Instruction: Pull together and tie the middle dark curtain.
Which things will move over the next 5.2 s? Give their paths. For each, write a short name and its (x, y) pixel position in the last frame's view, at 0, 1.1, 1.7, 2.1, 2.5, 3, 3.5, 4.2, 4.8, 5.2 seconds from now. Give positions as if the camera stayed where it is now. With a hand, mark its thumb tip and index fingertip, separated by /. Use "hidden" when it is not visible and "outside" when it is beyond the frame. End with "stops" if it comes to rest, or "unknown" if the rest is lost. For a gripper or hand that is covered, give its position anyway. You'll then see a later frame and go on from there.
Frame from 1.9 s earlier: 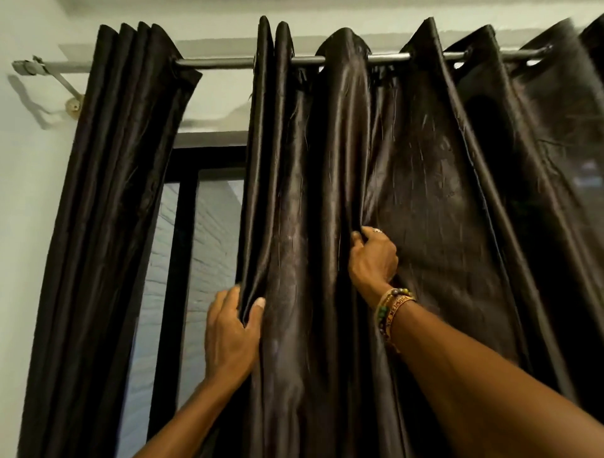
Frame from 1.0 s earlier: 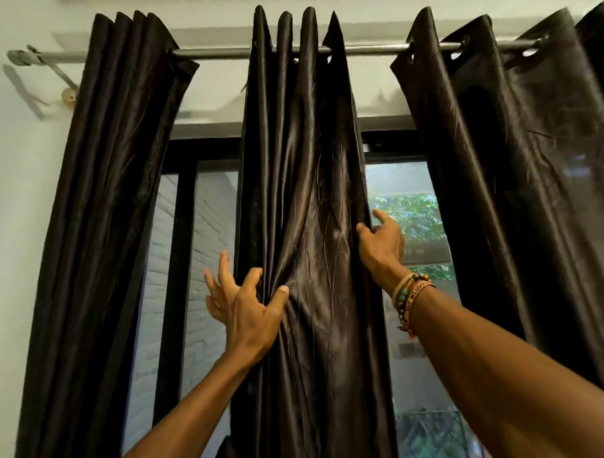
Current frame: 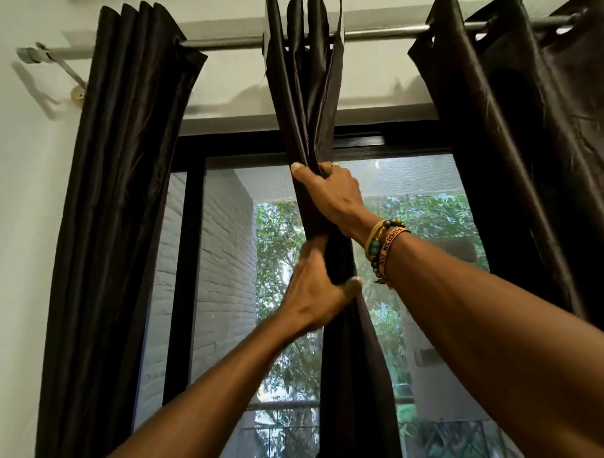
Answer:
dark brown curtain: (349, 326) (327, 295) (325, 314) (318, 346) (315, 373) (317, 384) (331, 430) outside outside outside
left hand: (359, 275)/(339, 234) (305, 158)/(309, 126) (339, 218)/(319, 185) (297, 319)/(323, 314) (309, 451)/(319, 430) (321, 447)/(324, 439) outside outside outside outside
right hand: (289, 162)/(302, 182) (319, 138)/(297, 122) (291, 164)/(301, 157) (333, 263)/(295, 276) (325, 420)/(294, 422) (324, 440)/(301, 440) outside outside outside outside

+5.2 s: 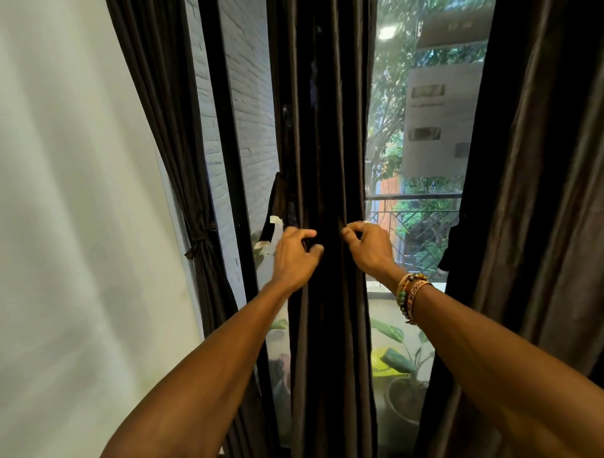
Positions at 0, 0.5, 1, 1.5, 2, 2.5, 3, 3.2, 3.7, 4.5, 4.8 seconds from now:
dark brown curtain: (326, 179) (329, 182) (324, 183) (339, 186) (327, 183) (327, 183) (321, 182) (326, 185) (309, 174) (300, 171) (302, 174)
dark tieback strap with white tabs: (274, 210) (274, 210) (274, 210) (274, 210) (274, 210) (274, 210) (274, 210) (274, 210) (274, 210) (263, 183) (262, 184)
left hand: (320, 246)/(316, 234) (299, 239)/(288, 227) (329, 232)/(328, 231) (290, 232)/(285, 234) (341, 241)/(335, 234) (316, 226)/(311, 220) (330, 204)/(326, 220) (336, 204)/(331, 216) (311, 212)/(307, 219) (298, 208)/(295, 210) (287, 204)/(285, 216)
right hand: (347, 229)/(343, 237) (360, 241)/(364, 199) (350, 249)/(344, 237) (398, 253)/(394, 244) (349, 246)/(343, 247) (349, 232)/(348, 245) (331, 234)/(324, 223) (361, 215)/(344, 213) (337, 167)/(318, 184) (306, 168)/(287, 184) (319, 166)/(296, 183)

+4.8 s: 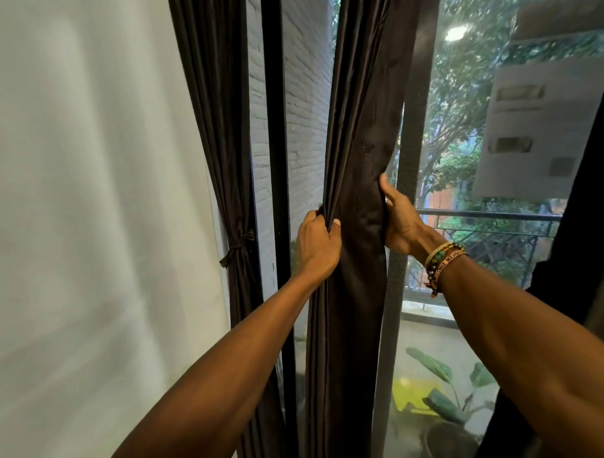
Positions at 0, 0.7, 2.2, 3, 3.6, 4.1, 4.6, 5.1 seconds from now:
dark brown curtain: (357, 184) (359, 185) (401, 179) (402, 159) (384, 172) (378, 172) (398, 202) (399, 173)
dark tieback strap with white tabs: (321, 210) (402, 214) (419, 195) (458, 204) (421, 195) (407, 197) (403, 200) (407, 193)
left hand: (336, 218)/(332, 232) (356, 218)/(341, 212) (384, 204)/(387, 201) (424, 210)/(417, 188) (440, 207)/(403, 196) (431, 215)/(386, 208) (380, 233)/(376, 222) (391, 193)/(386, 185)
right hand: (379, 177)/(349, 195) (372, 180)/(373, 202) (407, 187)/(419, 192) (390, 171)/(404, 200) (381, 183)/(399, 200) (379, 181)/(393, 201) (386, 171)/(416, 195) (393, 211)/(402, 202)

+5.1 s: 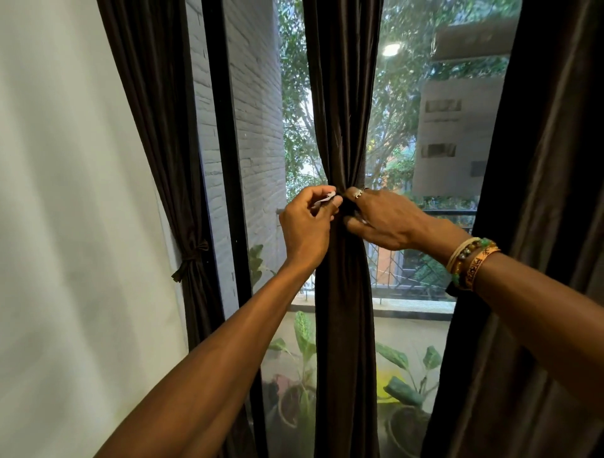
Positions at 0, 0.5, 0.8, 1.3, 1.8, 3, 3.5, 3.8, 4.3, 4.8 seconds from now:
dark brown curtain: (344, 179) (346, 157) (344, 171) (340, 167) (334, 178) (336, 178) (328, 177) (336, 170) (327, 160) (337, 179)
dark tieback strap with white tabs: (342, 200) (352, 185) (351, 199) (341, 198) (340, 198) (338, 197) (336, 203) (360, 190) (352, 194) (348, 196)
left hand: (339, 198)/(334, 191) (343, 206)/(342, 191) (337, 205)/(350, 185) (322, 196)/(336, 184) (332, 198)/(327, 202) (323, 177)/(326, 183) (340, 217)/(337, 216) (374, 183)/(349, 183) (352, 157)/(346, 175) (368, 215)/(355, 213)
right hand: (342, 215)/(350, 206) (354, 177)/(363, 213) (347, 191)/(357, 203) (342, 211)/(358, 222) (362, 208)/(349, 217) (357, 181)/(354, 188) (330, 226)/(332, 223) (329, 231)/(332, 229) (317, 242)/(332, 241) (330, 241)/(333, 233)

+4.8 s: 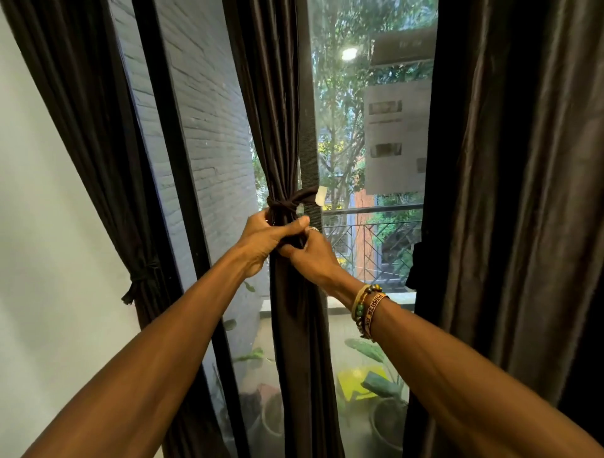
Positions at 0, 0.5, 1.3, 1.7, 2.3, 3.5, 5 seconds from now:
dark brown curtain: (283, 184) (285, 187) (280, 176) (282, 176) (286, 137) stops
dark brown curtain: (505, 203) (505, 203) (505, 203) (505, 203) (505, 203) outside outside
dark tieback strap with white tabs: (290, 201) (286, 204) (299, 195) (302, 196) hidden (321, 183) (321, 183)
left hand: (309, 219)/(300, 217) (267, 212)/(265, 217) (295, 170)/(280, 178) (304, 172)/(288, 178) (305, 177)/(268, 143) (510, 84)/(464, 68) outside
right hand: (277, 247)/(282, 238) (301, 183)/(293, 189) (281, 247)/(283, 246) (268, 246)/(276, 245) (298, 218)/(318, 172) (557, 121)/(564, 73) outside

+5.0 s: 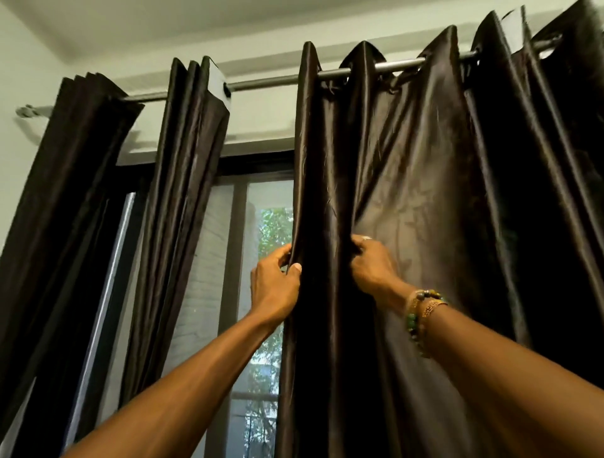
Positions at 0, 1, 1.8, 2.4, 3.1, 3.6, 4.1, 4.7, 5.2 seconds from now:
dark brown curtain: (377, 330) (412, 355) (410, 346) (387, 341) (378, 319) (372, 299) (365, 308) (348, 317) (341, 361)
left hand: (298, 262)/(300, 240) (351, 278)/(327, 268) (338, 279)/(332, 254) (338, 267)/(333, 267) (361, 236)/(356, 208) (349, 202)/(332, 161) (381, 234)/(355, 223) (357, 268)/(349, 232) (354, 304)/(350, 288)
right hand: (358, 263)/(347, 238) (485, 260)/(572, 284) (320, 249)/(315, 244) (411, 208)/(433, 207) (365, 202)/(347, 186) (385, 178)/(393, 145) (313, 164)/(345, 161) (337, 169)/(333, 163) (333, 238)/(335, 231)

